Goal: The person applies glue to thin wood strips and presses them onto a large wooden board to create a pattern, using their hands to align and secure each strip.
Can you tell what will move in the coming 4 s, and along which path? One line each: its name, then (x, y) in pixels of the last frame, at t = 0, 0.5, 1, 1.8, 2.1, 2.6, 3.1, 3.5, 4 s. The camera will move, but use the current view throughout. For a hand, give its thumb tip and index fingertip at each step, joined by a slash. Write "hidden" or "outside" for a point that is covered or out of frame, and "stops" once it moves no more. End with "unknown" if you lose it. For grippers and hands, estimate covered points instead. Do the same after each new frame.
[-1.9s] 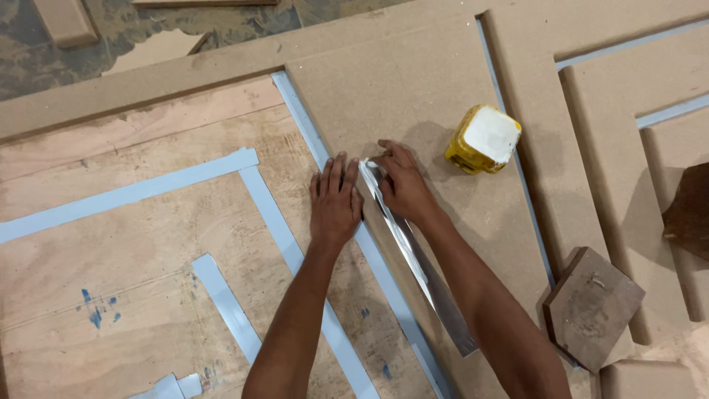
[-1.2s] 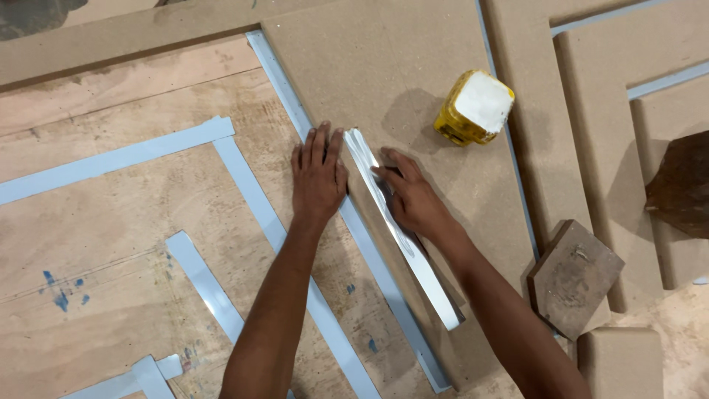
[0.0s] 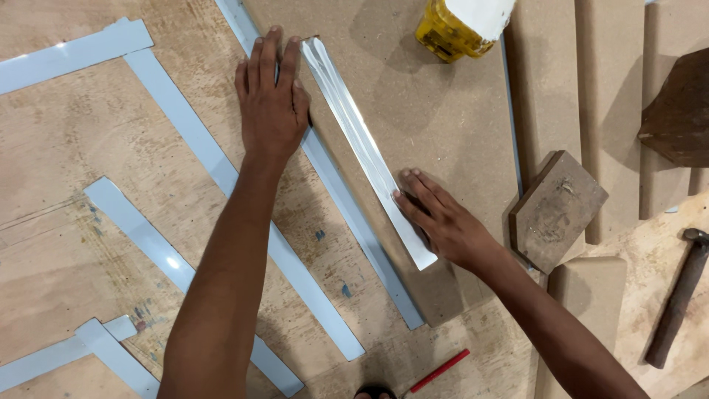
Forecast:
light blue laminate strip with grey back: (367, 154) (362, 154) (348, 101) (347, 91) stops
left hand: (293, 81)/(294, 38) (290, 81)/(291, 37) (288, 81)/(285, 35) (290, 81)/(286, 37) (287, 82)/(284, 39) (288, 83)/(284, 41) (328, 133)/(333, 103) stops
right hand: (417, 219)/(397, 192) (408, 239)/(435, 189) (384, 213)/(414, 160) (434, 69)/(461, 19) (473, 71)/(495, 20) (440, 131)/(424, 108) (375, 154)/(357, 127) (376, 152)/(354, 125) (379, 167)/(353, 144)

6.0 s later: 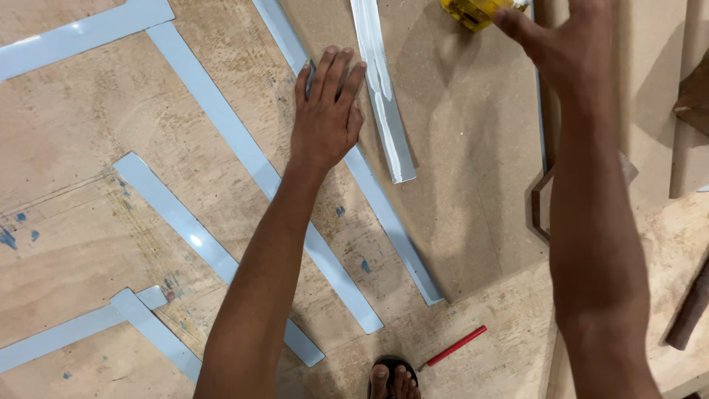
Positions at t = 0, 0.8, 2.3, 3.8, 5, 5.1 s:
light blue laminate strip with grey back: (374, 60) (374, 60) (372, 82) (366, 94) (110, 370) (102, 386)
left hand: (354, 105)/(361, 65) (351, 107)/(357, 69) (348, 108)/(352, 71) (289, 110)/(300, 76) outside outside
right hand: (494, 26)/outside (406, 129)/(386, 98) (371, 191)/(431, 140) (451, 190)/(497, 145) (125, 393)/(87, 306) (80, 375)/(53, 300)

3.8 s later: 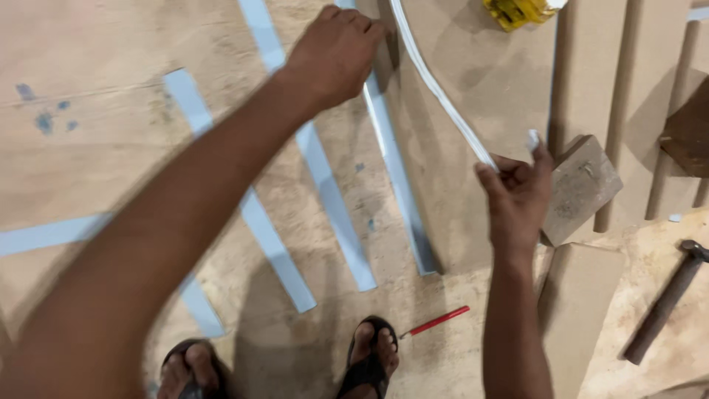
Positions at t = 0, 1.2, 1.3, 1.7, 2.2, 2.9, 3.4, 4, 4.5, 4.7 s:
light blue laminate strip with grey back: (422, 70) (69, 281) (54, 296) outside outside outside outside outside outside outside
left hand: (357, 59)/(375, 31) (12, 268)/(8, 254) outside outside outside outside outside outside outside outside
right hand: (482, 169)/(532, 138) (168, 250)/(148, 163) (125, 223)/(111, 151) (88, 137)/(50, 128) (73, 119)/(27, 137) (99, 102)/(58, 124) (126, 99)/(74, 112) (168, 126)/(101, 99) (150, 114)/(108, 90) (140, 107)/(116, 85)

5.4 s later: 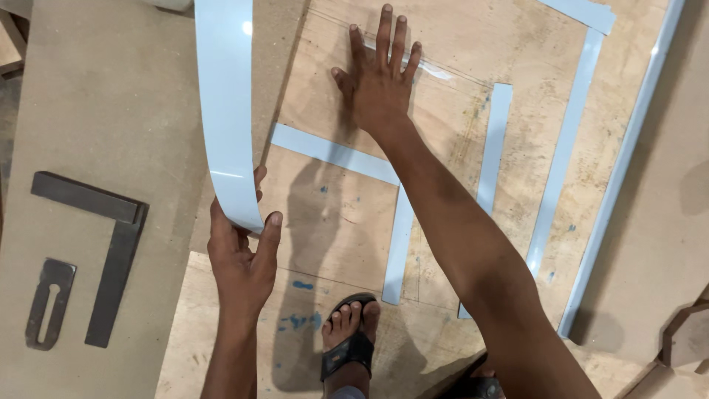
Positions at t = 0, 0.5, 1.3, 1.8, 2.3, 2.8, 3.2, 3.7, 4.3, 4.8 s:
light blue laminate strip with grey back: (225, 78) (233, 82) (243, 49) (253, 8) (393, 65) (355, 39) outside outside outside (440, 41)
left hand: (276, 215)/(244, 177) (279, 213)/(250, 175) (278, 221)/(248, 176) (258, 152)/(202, 92) (325, 107)/(341, 28) (263, 72)/outside (288, 102)/outside (236, 109)/(182, 32) (204, 71)/(180, 17) (220, 69)/(214, 19)
right hand: (333, 70)/(355, 25) (364, 85)/(389, 47) (423, 98)/(446, 62) (443, 48)/outside (496, 100)/outside (438, 42)/outside (410, 7)/outside (456, 8)/outside (493, 45)/outside (505, 113)/(555, 43)

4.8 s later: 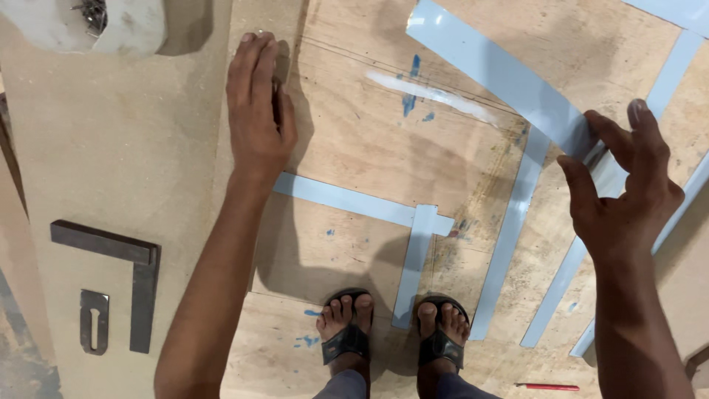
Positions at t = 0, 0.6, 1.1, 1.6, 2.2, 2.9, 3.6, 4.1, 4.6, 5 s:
light blue laminate strip with grey back: (507, 78) (609, 79) (605, 65) (562, 77) (427, 95) (412, 81) (426, 83) (426, 78) (463, 77) (661, 71)
left hand: (277, 88)/(274, 43) (289, 78)/(290, 34) (292, 75)/(286, 30) (375, 77)/(384, 40) (293, 75)/(288, 34) (314, 80)/(313, 35) (319, 75)/(314, 40) (307, 79)/(303, 38) (294, 62)/(285, 16) (424, 139)/(423, 87)
right hand: (564, 157)/(634, 119) (624, 169)/outside (620, 158)/outside (598, 159)/(690, 127) (479, 140)/(515, 87) (456, 127)/(472, 80) (455, 117)/(471, 68) (467, 118)/(483, 70) (486, 106)/(505, 60) (651, 84)/outside

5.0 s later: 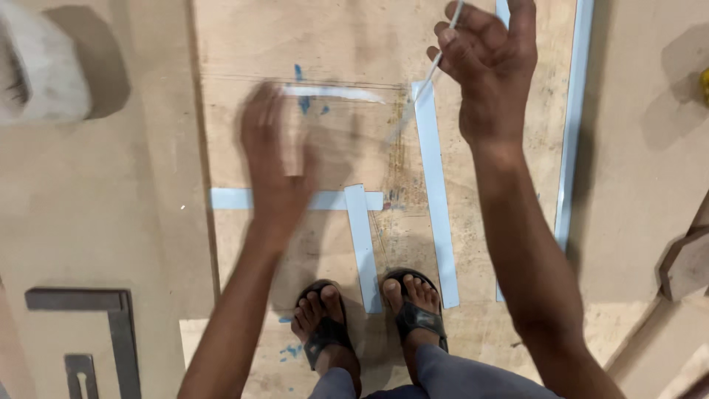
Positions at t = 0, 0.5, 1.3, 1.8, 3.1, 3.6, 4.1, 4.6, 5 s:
light blue laminate strip with grey back: (452, 24) (427, 87) (452, 119) (479, 122) outside outside (349, 97) (295, 124) (288, 117)
left hand: (310, 137)/(284, 95) (362, 119)/(398, 81) (342, 117)/(425, 64) (355, 122)/(415, 46) (290, 71)/outside (190, 74)/(81, 4) (175, 138)/(142, 101) (194, 166)/(165, 124) (206, 160)/(185, 117)
right hand: (445, 36)/outside (453, 77)/(501, 45) (511, 163)/(678, 185) (554, 84)/(642, 96) (485, 53)/outside (439, 73)/outside (423, 141)/(446, 83) (358, 148)/(364, 104) (342, 138)/(331, 87)

